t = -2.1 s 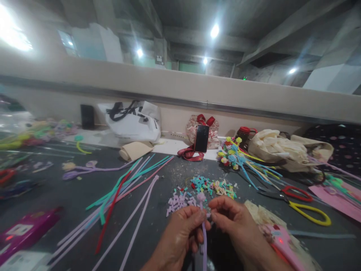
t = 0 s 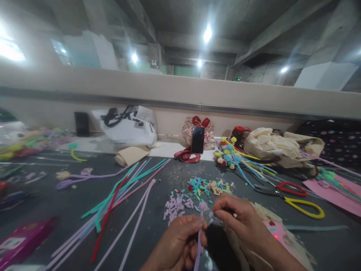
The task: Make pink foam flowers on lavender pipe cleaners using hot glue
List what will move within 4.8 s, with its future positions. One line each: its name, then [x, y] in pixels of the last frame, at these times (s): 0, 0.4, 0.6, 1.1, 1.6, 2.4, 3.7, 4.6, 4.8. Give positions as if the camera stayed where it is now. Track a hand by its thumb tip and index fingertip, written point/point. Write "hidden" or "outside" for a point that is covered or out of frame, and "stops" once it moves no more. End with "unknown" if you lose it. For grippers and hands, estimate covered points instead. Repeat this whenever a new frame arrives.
lavender pipe cleaner with flower head: [200, 236] [204, 244] [205, 248] [205, 250] [205, 250] [200, 233] [195, 230] [182, 235] [200, 245]
pink hot glue gun: [276, 233] [276, 233] [276, 233] [276, 233] [276, 233] [276, 233] [276, 233] [276, 233] [280, 241]
left hand: [205, 220]/[205, 231] [208, 228]/[214, 242] [210, 232]/[215, 248] [210, 237]/[216, 249] [210, 237]/[215, 250] [204, 220]/[207, 232] [197, 210]/[199, 221] [193, 208]/[190, 220] [211, 221]/[210, 234]
right hand: [217, 212]/[218, 221] [218, 214]/[219, 222] [217, 220]/[219, 228] [214, 223]/[216, 231] [214, 222]/[218, 233] [220, 208]/[214, 212] [201, 224]/[206, 242] [258, 215]/[265, 232] [290, 238]/[297, 251]

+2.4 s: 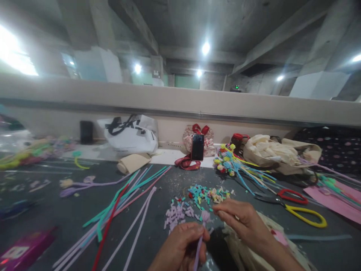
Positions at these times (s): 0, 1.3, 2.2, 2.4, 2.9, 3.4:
lavender pipe cleaner with flower head: [200, 241] [195, 237] [183, 243] [200, 253] outside outside
pink hot glue gun: [279, 238] [279, 238] [279, 238] [286, 253] [298, 244] outside
left hand: [204, 228]/[207, 241] [197, 217]/[200, 229] [193, 215]/[190, 228] [211, 229]/[210, 242] outside outside
right hand: [219, 215]/[214, 219] [201, 231]/[206, 250] [257, 222]/[264, 240] [290, 247]/[298, 261] [299, 257]/[303, 268] [335, 215]/[328, 212]

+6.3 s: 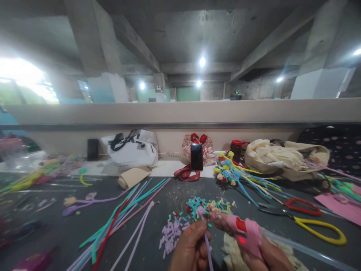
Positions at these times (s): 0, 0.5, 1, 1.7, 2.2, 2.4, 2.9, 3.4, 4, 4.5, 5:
lavender pipe cleaner with flower head: [206, 239] [206, 240] [204, 250] outside outside outside [180, 264] [181, 263] [182, 265] [181, 266] outside
pink hot glue gun: hidden hidden [280, 251] [270, 264] stops
small lavender petal piece: hidden hidden hidden hidden hidden [184, 255] [189, 242] [187, 242] [188, 249] [190, 249] [196, 250]
left hand: [205, 221]/[206, 239] [203, 222]/[205, 238] [203, 217]/[203, 228] [179, 236]/[179, 245] [177, 237]/[176, 257] [177, 238]/[175, 257] [185, 240]/[187, 258] [183, 240]/[186, 263] [186, 243]/[186, 267] [187, 245]/[187, 270] [193, 256]/outside

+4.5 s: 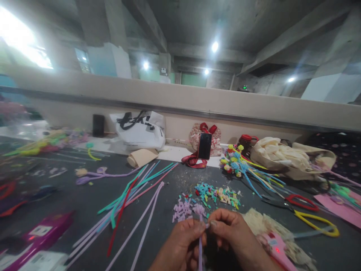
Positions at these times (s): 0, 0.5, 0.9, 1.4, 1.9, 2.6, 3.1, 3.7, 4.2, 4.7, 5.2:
lavender pipe cleaner with flower head: [200, 238] [200, 249] [203, 253] [204, 254] [204, 255] [204, 254] [205, 245] [206, 245] [207, 247] [205, 242] [207, 239]
small lavender petal piece: [207, 225] [214, 226] [213, 229] hidden hidden hidden hidden hidden hidden hidden hidden
left hand: [206, 221]/[205, 241] [209, 231]/[205, 249] [213, 242]/[208, 256] [214, 246]/[208, 258] [213, 247]/[207, 257] [215, 246]/[207, 252] [216, 238]/[206, 249] [214, 238]/[207, 248] [215, 244]/[209, 249] [212, 234]/[209, 246] [210, 233]/[211, 250]
right hand: [208, 222]/[210, 229] [219, 223]/[223, 234] [217, 228]/[221, 238] [217, 229]/[219, 241] [217, 231]/[221, 245] [218, 231]/[218, 242] [217, 221]/[211, 215] [216, 221]/[210, 226] [215, 224]/[211, 229] [224, 207]/[215, 208] [224, 246]/[208, 212]

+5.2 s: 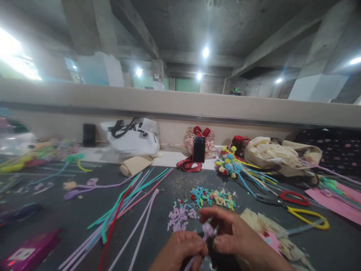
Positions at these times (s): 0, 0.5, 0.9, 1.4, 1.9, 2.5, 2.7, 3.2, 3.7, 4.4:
lavender pipe cleaner with flower head: [201, 245] [204, 252] [204, 252] [202, 249] [202, 250] [201, 250] [201, 249] [198, 245] [203, 247] [205, 248]
left hand: [204, 238]/[206, 256] [208, 246]/[208, 268] [208, 246]/[208, 268] [205, 239]/[207, 257] [207, 240]/[208, 258] [204, 238]/[208, 256] [205, 240]/[207, 259] [205, 234]/[206, 250] [211, 246]/[210, 265] [209, 238]/[209, 258]
right hand: [216, 250]/[202, 217] [212, 250]/[204, 238] [216, 228]/[203, 224] [216, 228]/[204, 224] [215, 228]/[206, 231] [215, 226]/[207, 233] [215, 229]/[209, 238] [213, 220]/[203, 215] [212, 244]/[203, 229] [211, 226]/[204, 231]

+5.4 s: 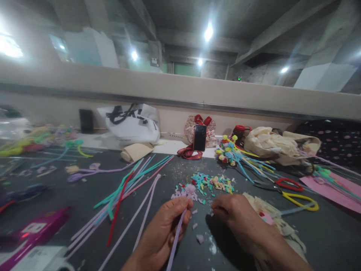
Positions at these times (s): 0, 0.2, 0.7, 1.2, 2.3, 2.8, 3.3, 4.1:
lavender pipe cleaner with flower head: [179, 227] [179, 229] [178, 229] [192, 220] [195, 219] [197, 220] [217, 242] [264, 248]
pink hot glue gun: [266, 219] [266, 219] [266, 219] [266, 219] [266, 219] [266, 219] [267, 228] [297, 196]
left hand: [188, 201]/[191, 208] [189, 200]/[192, 208] [186, 201]/[190, 207] [197, 206]/[199, 214] [198, 207]/[197, 219] [206, 212]/[201, 220] [227, 235]/[226, 243] [261, 258]/[267, 269]
right hand: [218, 211]/[217, 221] [214, 209]/[210, 215] [199, 214]/[193, 216] [198, 203]/[197, 202] [201, 208]/[201, 215] [201, 208]/[200, 214] [282, 239]/[284, 247] [311, 211]/[305, 215]

